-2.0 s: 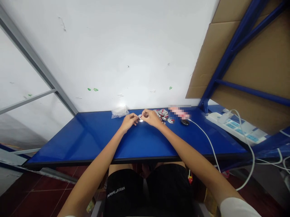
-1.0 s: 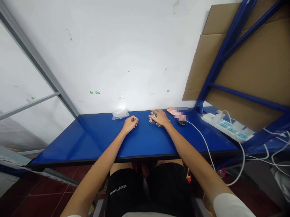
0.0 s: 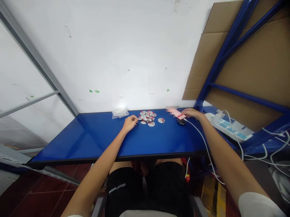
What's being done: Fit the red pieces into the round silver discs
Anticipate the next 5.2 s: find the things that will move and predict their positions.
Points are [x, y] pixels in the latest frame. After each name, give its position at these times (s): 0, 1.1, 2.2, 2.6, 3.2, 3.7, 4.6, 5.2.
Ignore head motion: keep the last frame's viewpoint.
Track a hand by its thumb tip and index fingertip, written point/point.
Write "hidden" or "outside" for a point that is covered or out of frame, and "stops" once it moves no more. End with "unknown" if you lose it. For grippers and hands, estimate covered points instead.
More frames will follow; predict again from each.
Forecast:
small clear plastic bag: hidden hidden hidden hidden [124, 113] [118, 106] [142, 116] [142, 117]
left hand: [138, 119]/[137, 121] [138, 120]/[138, 121] [136, 118]/[136, 120] [127, 111]/[123, 106] [123, 115]/[123, 111] [119, 107]/[121, 105] [142, 117]/[144, 115] [144, 118]/[142, 118]
right hand: [181, 114]/[181, 114] [180, 116]/[181, 115] [180, 108]/[179, 109] [145, 115]/[146, 114] [147, 115]/[147, 115] [147, 113]/[146, 110] [147, 119]/[145, 113] [144, 121]/[140, 114]

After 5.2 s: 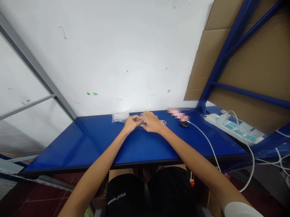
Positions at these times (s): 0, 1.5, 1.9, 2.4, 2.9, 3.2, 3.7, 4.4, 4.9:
small clear plastic bag: [142, 121] [143, 118] [143, 116] [145, 115] [145, 117] [145, 116] [144, 117] [146, 117] [148, 115]
round silver and red disc: hidden hidden [141, 116] [149, 116] [149, 116] [150, 116] [147, 118] hidden hidden
left hand: [145, 122]/[142, 121] [139, 118]/[140, 118] [139, 114]/[139, 115] [140, 112]/[141, 110] [142, 123]/[143, 124] [141, 122]/[139, 123] [142, 115]/[139, 116] [146, 120]/[148, 120] [142, 114]/[141, 113]
right hand: [144, 124]/[140, 117] [148, 122]/[147, 117] [148, 122]/[148, 117] [147, 119]/[148, 115] [149, 120]/[150, 116] [149, 120]/[150, 115] [147, 123]/[147, 117] [147, 123]/[147, 117] [151, 114]/[152, 115]

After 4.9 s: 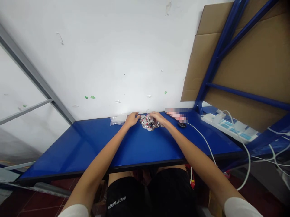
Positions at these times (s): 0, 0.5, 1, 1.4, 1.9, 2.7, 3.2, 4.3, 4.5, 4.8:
left hand: [140, 117]/[139, 116] [138, 110]/[136, 111] [144, 115]/[142, 115] [144, 116]/[142, 115] [147, 116]/[142, 116] [142, 113]/[140, 113] [142, 115]/[140, 114] [143, 113]/[143, 112] [142, 114]/[145, 111] [142, 113]/[145, 110]
right hand: [149, 116]/[150, 117] [149, 123]/[147, 116] [146, 123]/[144, 115] [146, 124]/[143, 116] [147, 124]/[144, 113] [148, 123]/[145, 112] [146, 123]/[143, 113] [145, 124]/[142, 114] [144, 124]/[143, 113] [146, 122]/[146, 116]

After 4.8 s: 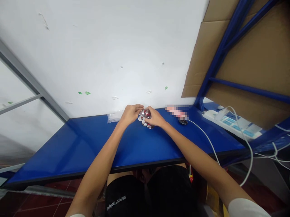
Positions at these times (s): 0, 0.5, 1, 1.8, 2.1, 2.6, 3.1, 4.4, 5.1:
small clear plastic bag: [145, 113] [145, 113] [145, 112] [148, 109] [147, 109] [143, 113] [143, 115] [124, 126] [124, 128]
round silver and red disc: [148, 114] [148, 114] [147, 114] [149, 112] [148, 115] [143, 116] [143, 116] [124, 126] [124, 128]
round silver and red disc: [142, 113] [143, 112] [143, 112] [131, 112] [134, 118] stops
left hand: [141, 110]/[144, 107] [142, 113]/[143, 108] [143, 112]/[143, 109] [132, 111]/[132, 108] [137, 108]/[137, 108] [142, 109]/[143, 108] [140, 111]/[143, 111] [122, 123]/[122, 123] [133, 118]/[133, 118]
right hand: [145, 119]/[146, 113] [146, 118]/[147, 114] [146, 118]/[146, 114] [145, 115]/[149, 112] [147, 108]/[147, 111] [144, 110]/[146, 113] [146, 111]/[145, 107] [147, 114]/[144, 114] [146, 115]/[144, 115]

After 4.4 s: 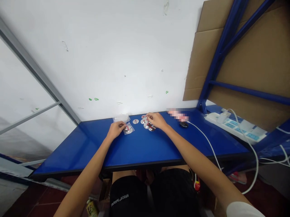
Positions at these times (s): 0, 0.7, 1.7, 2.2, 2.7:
round silver and red disc: [135, 121] [135, 121] [112, 110] [115, 110] [124, 109]
small clear plastic bag: hidden hidden [124, 115] [125, 112] [134, 111]
left hand: [126, 125]/[126, 125] [136, 120]/[137, 121] [115, 108]/[112, 109] [120, 108]/[118, 107] [130, 109]/[130, 105]
right hand: [149, 117]/[146, 117] [148, 118]/[146, 118] [128, 116]/[127, 117] [129, 117]/[128, 114] [140, 113]/[137, 114]

